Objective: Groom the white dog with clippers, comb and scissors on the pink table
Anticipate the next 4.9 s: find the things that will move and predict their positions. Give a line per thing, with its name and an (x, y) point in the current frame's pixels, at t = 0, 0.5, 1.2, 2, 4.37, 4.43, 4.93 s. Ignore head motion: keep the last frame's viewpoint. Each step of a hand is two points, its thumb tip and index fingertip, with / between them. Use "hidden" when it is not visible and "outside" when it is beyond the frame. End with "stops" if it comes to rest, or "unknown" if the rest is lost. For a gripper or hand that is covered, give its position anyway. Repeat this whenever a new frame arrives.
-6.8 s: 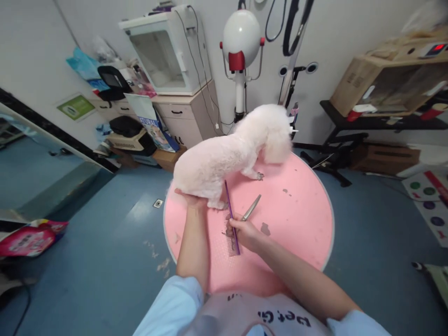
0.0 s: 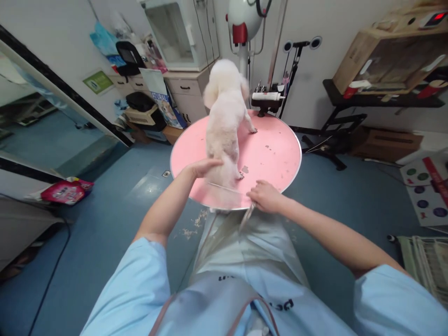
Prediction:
purple metal comb: (228, 189) (228, 218) (231, 193) (256, 199) (272, 167) (275, 168) (276, 178)
curved steel scissors: (247, 216) (260, 256) (242, 219) (265, 214) (285, 168) (284, 171) (266, 184)
left hand: (223, 163)/(226, 166) (232, 167)/(232, 168) (227, 164)/(229, 165) (211, 170)/(213, 171) unknown
right hand: (254, 200)/(251, 200) (258, 229)/(256, 231) (254, 215)/(251, 214) (282, 211)/(280, 215) (274, 173)/(274, 182) (268, 170)/(266, 176) unknown

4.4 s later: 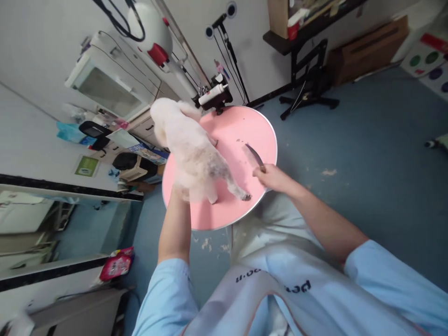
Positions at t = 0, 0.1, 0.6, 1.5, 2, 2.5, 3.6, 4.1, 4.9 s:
curved steel scissors: (257, 159) (256, 164) (245, 187) (223, 232) (241, 178) (236, 168) (244, 204) (254, 174) (249, 175)
right hand: (249, 170)/(254, 178) (239, 172)/(242, 178) unknown

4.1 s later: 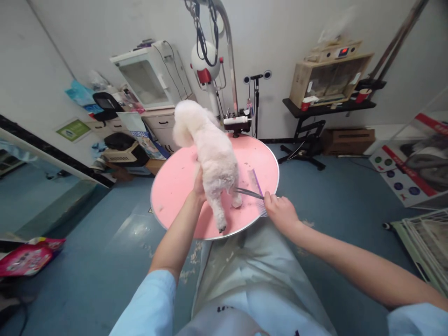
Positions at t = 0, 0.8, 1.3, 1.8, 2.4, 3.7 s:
curved steel scissors: (255, 195) (250, 195) (250, 199) (247, 194) (245, 195) (240, 187)
right hand: (270, 204)/(266, 196) (266, 204)/(262, 195) (264, 210)/(259, 201) (262, 206)/(258, 195) (261, 207)/(256, 195) (253, 205)/(249, 193)

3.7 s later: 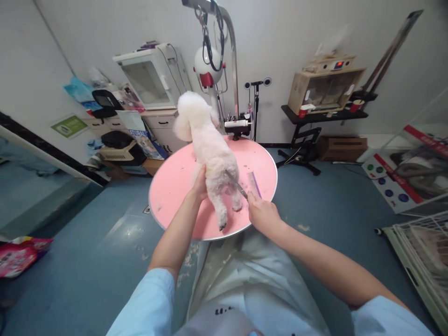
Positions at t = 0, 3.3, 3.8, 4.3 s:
curved steel scissors: (240, 188) (230, 238) (229, 229) (256, 213)
right hand: (253, 206)/(249, 194) (239, 259)/(233, 255) (235, 247)/(228, 237) (251, 237)/(250, 235)

